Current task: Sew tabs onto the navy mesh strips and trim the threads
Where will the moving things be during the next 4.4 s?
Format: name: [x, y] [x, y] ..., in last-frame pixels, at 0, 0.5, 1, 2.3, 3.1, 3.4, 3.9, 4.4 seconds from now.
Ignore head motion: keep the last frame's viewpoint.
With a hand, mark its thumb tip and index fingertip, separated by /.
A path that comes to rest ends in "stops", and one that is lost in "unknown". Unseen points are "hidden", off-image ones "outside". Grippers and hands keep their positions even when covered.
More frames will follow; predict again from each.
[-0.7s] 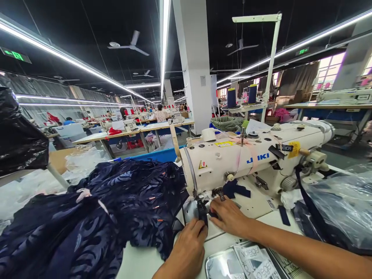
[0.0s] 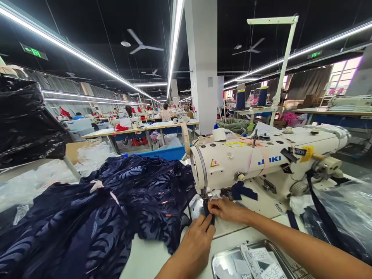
navy mesh strip: [208, 212] [209, 210] [209, 208] [200, 204] [202, 203] [201, 203] [202, 203] [199, 200]
left hand: [200, 243]/[212, 235] [203, 237]/[213, 231] [209, 228]/[216, 218] [196, 219]/[209, 217] [198, 226]/[212, 215] [198, 227]/[210, 214] [195, 223]/[209, 212] [195, 213]/[206, 207]
right hand: [214, 210]/[214, 215] [215, 217]/[213, 222] [219, 208]/[210, 209] [217, 211]/[212, 213] [218, 213]/[211, 215] [218, 213]/[210, 214] [217, 215]/[209, 211] [212, 197]/[207, 199]

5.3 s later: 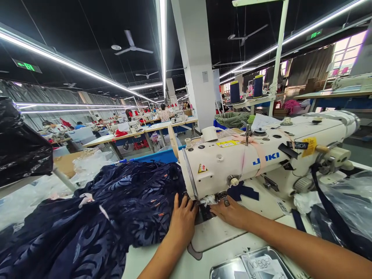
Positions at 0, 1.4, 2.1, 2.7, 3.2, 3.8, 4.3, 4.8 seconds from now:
navy mesh strip: [191, 201] [174, 176] outside stops
small navy fabric tab: [196, 205] [177, 178] outside stops
navy mesh strip: hidden hidden [186, 217] [173, 269] outside outside outside outside
small white label: hidden hidden hidden [201, 226] [178, 254] [212, 228] hidden hidden
left hand: [189, 215]/[198, 209] [178, 192]/[183, 189] [180, 223]/[182, 217] [176, 267]/outside outside/[166, 267] outside outside outside
right hand: [212, 208]/[211, 210] [236, 197]/[232, 201] [237, 213]/[240, 216] [208, 236]/[211, 239] [176, 256]/[182, 260] [215, 231]/[224, 237] outside outside

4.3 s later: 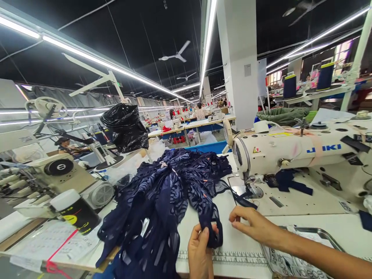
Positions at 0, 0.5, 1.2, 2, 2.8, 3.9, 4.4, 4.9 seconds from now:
navy mesh strip: [244, 201] [244, 201] [244, 201] [244, 201] [244, 201] [228, 181] stops
small navy fabric tab: [249, 205] [249, 205] [249, 205] [249, 205] [249, 205] [230, 183] stops
navy mesh strip: [209, 229] [211, 237] [212, 237] [212, 236] [242, 245] [221, 218] stops
left hand: [208, 228]/[207, 227] [211, 234]/[209, 233] [211, 236]/[209, 233] [211, 235]/[209, 233] [243, 220]/[245, 229] [224, 186]/[224, 195] stops
right hand: [234, 223]/[232, 227] [230, 249]/[228, 251] [231, 248]/[228, 252] [230, 247]/[227, 252] [265, 241]/[254, 237] [244, 200]/[241, 204] stops

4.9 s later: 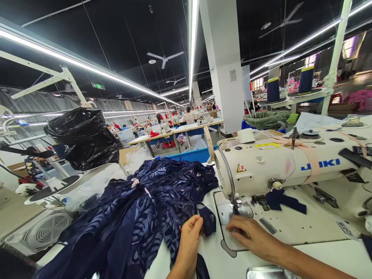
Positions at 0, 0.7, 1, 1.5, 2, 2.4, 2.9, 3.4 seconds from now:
navy mesh strip: [208, 219] [217, 225] [221, 230] [222, 231] [227, 235] [228, 237] [231, 243] [233, 239]
small navy fabric tab: [210, 224] [220, 228] [223, 232] [224, 233] [229, 238] [231, 241] [233, 247] [235, 242]
left hand: [205, 217]/[206, 226] [216, 224]/[214, 236] [217, 223]/[217, 239] [216, 221]/[217, 239] [224, 230]/[221, 223] [227, 236]/[222, 230] [230, 241]/[229, 241] [229, 242]/[227, 235]
right hand: [235, 233]/[231, 237] [227, 236]/[227, 235] [226, 234]/[238, 244] [228, 234]/[239, 244] [232, 237]/[236, 244] [233, 237]/[233, 243] [233, 240]/[236, 248] [229, 226]/[234, 241]

